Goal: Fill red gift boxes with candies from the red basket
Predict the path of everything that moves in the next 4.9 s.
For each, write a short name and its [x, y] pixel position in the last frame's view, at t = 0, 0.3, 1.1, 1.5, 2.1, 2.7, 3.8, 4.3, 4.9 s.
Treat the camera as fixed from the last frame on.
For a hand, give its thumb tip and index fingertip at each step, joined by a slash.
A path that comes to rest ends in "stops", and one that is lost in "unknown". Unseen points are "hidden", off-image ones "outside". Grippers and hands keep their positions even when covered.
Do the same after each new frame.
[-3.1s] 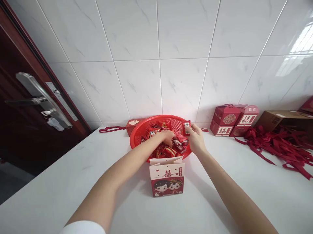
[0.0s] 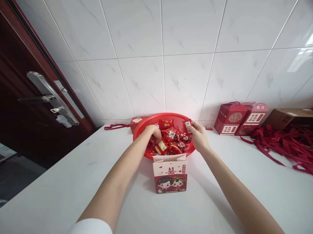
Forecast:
red candy packet with white label: [188, 127] [188, 127] [188, 128] [186, 126] [187, 127] [189, 122] [182, 142] [178, 151] [174, 157]
red candy packet with white label: hidden hidden hidden hidden [165, 127] [177, 119] [173, 149] [172, 155] hidden
left hand: [161, 139]/[161, 135] [160, 143]/[162, 139] [168, 144]/[170, 142] [171, 133]/[171, 133] [169, 126]/[172, 123] [180, 120]/[178, 117] [173, 163]/[175, 152] [174, 171]/[177, 154] [174, 172]/[178, 154]
right hand: [185, 124]/[185, 126] [184, 125]/[185, 127] [184, 125]/[186, 128] [184, 124]/[185, 128] [184, 124]/[184, 126] [186, 121]/[187, 122] [182, 145]/[186, 151] [179, 154]/[175, 154] [176, 158]/[169, 159]

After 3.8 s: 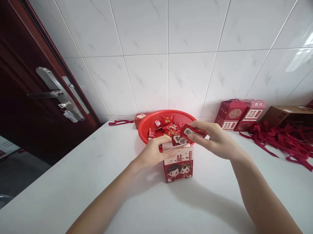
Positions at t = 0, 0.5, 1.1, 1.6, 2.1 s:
red candy packet with white label: [188, 132] [185, 140] [181, 145] [179, 149] hidden
left hand: [180, 151]/[180, 143] [180, 158]/[182, 144] [180, 159]/[183, 144] [180, 161]/[183, 145] [179, 158]/[181, 142]
right hand: [188, 134]/[192, 139] [186, 142]/[181, 143] [183, 146]/[176, 147] [182, 151]/[174, 148] [187, 139]/[182, 139]

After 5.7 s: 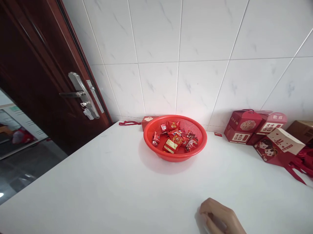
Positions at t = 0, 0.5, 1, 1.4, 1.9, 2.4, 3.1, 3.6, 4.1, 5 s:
red gift box with cord handle: hidden hidden [109, 161] [146, 175] [149, 180] [178, 189] [176, 196] [181, 191] [183, 188] [179, 186]
pink arched gift box: hidden hidden [62, 176] [133, 151] [132, 146] stops

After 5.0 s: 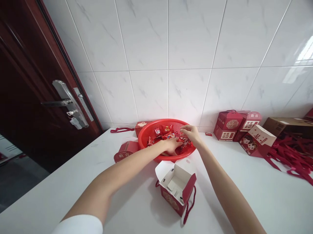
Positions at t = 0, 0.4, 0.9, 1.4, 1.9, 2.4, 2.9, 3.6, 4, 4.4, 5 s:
left hand: [178, 161]/[184, 147] [178, 158]/[186, 140] [182, 157]/[185, 142] [180, 158]/[184, 138] [183, 153]/[185, 142] [185, 154]/[186, 138] [187, 146]/[187, 143] [180, 123]/[178, 127] [183, 123]/[183, 124] stops
right hand: [180, 129]/[180, 130] [180, 131]/[179, 131] [180, 132]/[179, 132] [182, 131]/[181, 131] [182, 131]/[181, 130] [182, 130]/[182, 129] [183, 129]/[182, 128] [182, 127]/[184, 124] [182, 124]/[184, 125] [186, 123]/[189, 125] [184, 124]/[187, 125]

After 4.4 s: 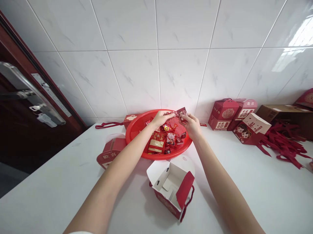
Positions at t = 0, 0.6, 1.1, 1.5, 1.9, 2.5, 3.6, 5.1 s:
left hand: [178, 114]/[176, 115] [178, 116]/[176, 114] [168, 142]/[171, 138] [162, 123]/[164, 119] unknown

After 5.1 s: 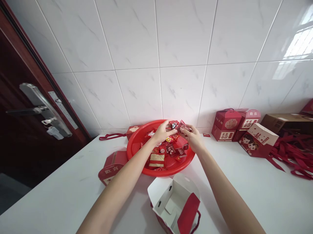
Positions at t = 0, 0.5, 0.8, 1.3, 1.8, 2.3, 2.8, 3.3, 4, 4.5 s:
red gift box with cord handle: [175, 207] [175, 207] [175, 207] [175, 207] [173, 214] [173, 224] [172, 224] [172, 221] stops
bunch of dark red candy packets: [180, 126] [180, 126] [181, 126] [182, 126] [159, 187] [167, 207] [169, 211] [165, 222] [165, 222] hidden
left hand: [180, 131]/[176, 125] [180, 131]/[179, 125] [180, 130]/[180, 125] [169, 164]/[171, 159] [161, 215]/[162, 196] [160, 229]/[152, 213] [158, 229]/[155, 208] [158, 227]/[157, 205] [165, 221]/[162, 200] outside/[172, 223]
right hand: [180, 128]/[183, 126] [180, 128]/[182, 127] [179, 129]/[181, 126] [182, 130]/[182, 123] [167, 189]/[160, 181] [177, 211]/[169, 207] [178, 200]/[167, 208] [178, 225]/[161, 211] [189, 216]/[183, 208] [187, 191]/[188, 191]

